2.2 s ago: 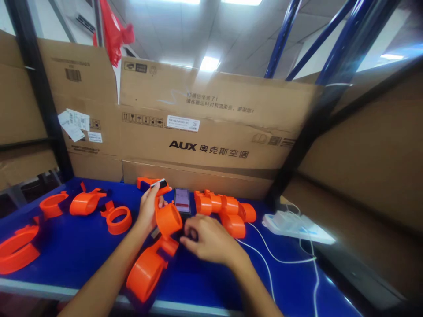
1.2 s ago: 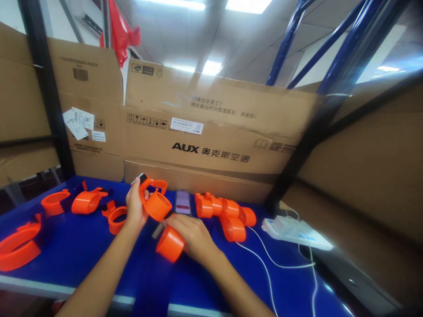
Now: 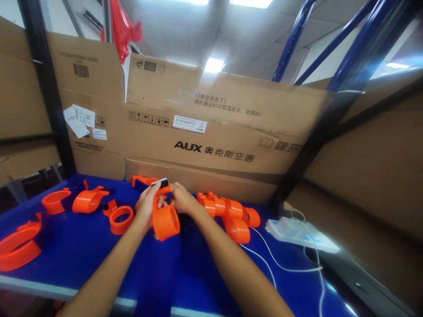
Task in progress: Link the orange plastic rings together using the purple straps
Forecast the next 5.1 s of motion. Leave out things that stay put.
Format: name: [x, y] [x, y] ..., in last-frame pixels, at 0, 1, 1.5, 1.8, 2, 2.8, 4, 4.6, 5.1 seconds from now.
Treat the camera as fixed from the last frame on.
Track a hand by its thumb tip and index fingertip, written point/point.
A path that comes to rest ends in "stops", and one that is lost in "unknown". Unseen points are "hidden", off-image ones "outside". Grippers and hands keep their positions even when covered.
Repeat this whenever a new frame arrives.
orange plastic ring dispenser: [165, 218] [170, 227] [172, 231] [178, 236] [183, 236] [158, 217] [205, 198] [181, 187] [175, 194]
orange plastic ring dispenser: [143, 182] [143, 182] [143, 182] [143, 182] [143, 182] [143, 182] [143, 182] [150, 183] [147, 172]
right hand: [169, 195]/[162, 191] [179, 218]/[180, 212] [190, 198]/[187, 196] [183, 198]/[181, 197] [187, 197]/[185, 198] [174, 224]/[174, 227] [199, 203]/[200, 185] [178, 181]/[176, 184] [170, 187]/[169, 190]

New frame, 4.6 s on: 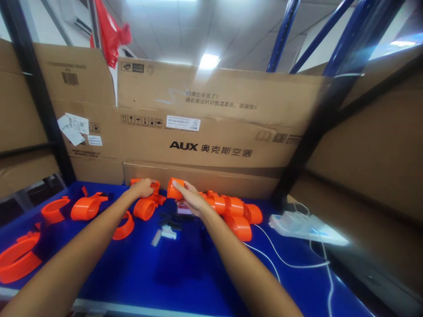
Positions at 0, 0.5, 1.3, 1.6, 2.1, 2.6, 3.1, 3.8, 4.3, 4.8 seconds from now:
orange plastic ring dispenser: [176, 188] [171, 196] [155, 203] stops
orange plastic ring dispenser: [147, 186] [143, 175] [187, 196] [197, 207] [195, 203] [186, 208] [183, 225] [181, 225] [177, 223] [147, 208]
left hand: [155, 187]/[158, 184] [148, 177]/[143, 178] [187, 211]/[183, 203] [191, 229]/[194, 215] [189, 217]/[195, 210] [180, 212]/[189, 208] [182, 201]/[183, 195] [181, 200]/[182, 194] [174, 196]/[176, 196] [143, 185]/[152, 188]
right hand: [174, 182]/[173, 185] [167, 188]/[167, 191] [203, 179]/[202, 174] [198, 193]/[199, 184] [202, 191]/[200, 191] [198, 192]/[196, 191] [193, 201]/[189, 201] [194, 200]/[190, 207] [190, 200]/[186, 204] [192, 184]/[192, 184]

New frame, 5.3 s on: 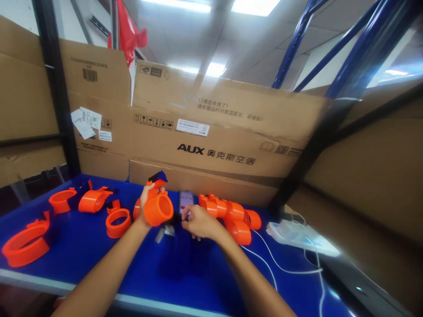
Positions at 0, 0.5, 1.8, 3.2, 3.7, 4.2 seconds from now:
orange plastic ring dispenser: [158, 207] [180, 228] [181, 228] [169, 220] hidden hidden
left hand: [156, 183]/[159, 187] [182, 196]/[182, 197] [185, 197]/[185, 200] [174, 189]/[180, 199] unknown
right hand: [185, 224]/[182, 220] [192, 201]/[191, 191] [193, 209]/[189, 194] [205, 200]/[202, 200] [210, 213]/[206, 213] [183, 229]/[182, 227]

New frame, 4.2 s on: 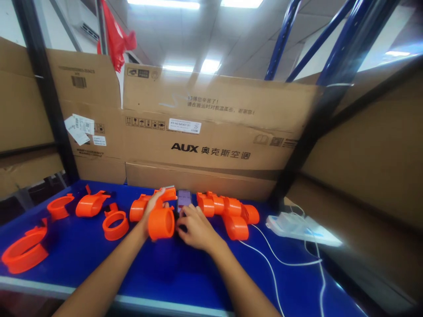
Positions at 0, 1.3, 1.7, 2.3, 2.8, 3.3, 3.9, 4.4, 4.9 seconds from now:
orange plastic ring dispenser: hidden [172, 235] [171, 230] [153, 214] [164, 219] [176, 214] [168, 195] [164, 200] [164, 199]
orange plastic ring dispenser: [116, 225] [116, 225] [116, 225] [116, 225] [116, 225] [116, 225] [116, 228] [111, 234] [164, 213]
right hand: [179, 227]/[179, 226] [187, 197]/[185, 193] [188, 194]/[188, 194] [176, 220]/[176, 222] [181, 214]/[177, 205] [176, 232]/[177, 202] [168, 204]/[170, 186] [167, 204]/[163, 191] [180, 194]/[179, 181]

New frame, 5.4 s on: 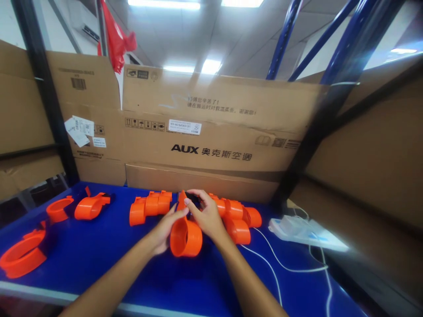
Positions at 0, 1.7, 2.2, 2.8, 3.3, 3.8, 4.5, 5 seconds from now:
orange plastic ring dispenser: [186, 234] [163, 235] [150, 221] [177, 244] [172, 250] [174, 246] [175, 251] [166, 248]
left hand: [184, 206]/[189, 200] [162, 193]/[170, 202] [150, 186]/[160, 192] [184, 209]/[185, 206] [182, 206]/[181, 211] [180, 202]/[178, 211] [183, 205]/[182, 212] [175, 201]/[179, 209]
right hand: [188, 199]/[189, 191] [189, 208]/[190, 217] [180, 228]/[174, 225] [189, 210]/[191, 194] [189, 218]/[187, 196] [190, 216]/[185, 201] [188, 217]/[187, 206] [204, 202]/[200, 204]

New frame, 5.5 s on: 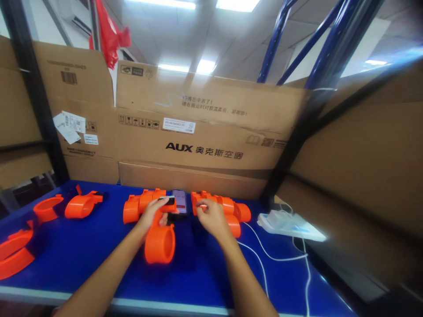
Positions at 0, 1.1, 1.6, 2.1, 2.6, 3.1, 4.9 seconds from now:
orange plastic ring dispenser: [160, 240] [145, 228] [161, 242] [167, 244] [134, 225] [149, 227] [159, 194]
left hand: [169, 197]/[174, 209] [146, 187]/[153, 192] [166, 195]/[172, 207] [175, 207]/[176, 206] [145, 189]/[151, 196] [155, 192]/[159, 192] [84, 198]/[78, 195]

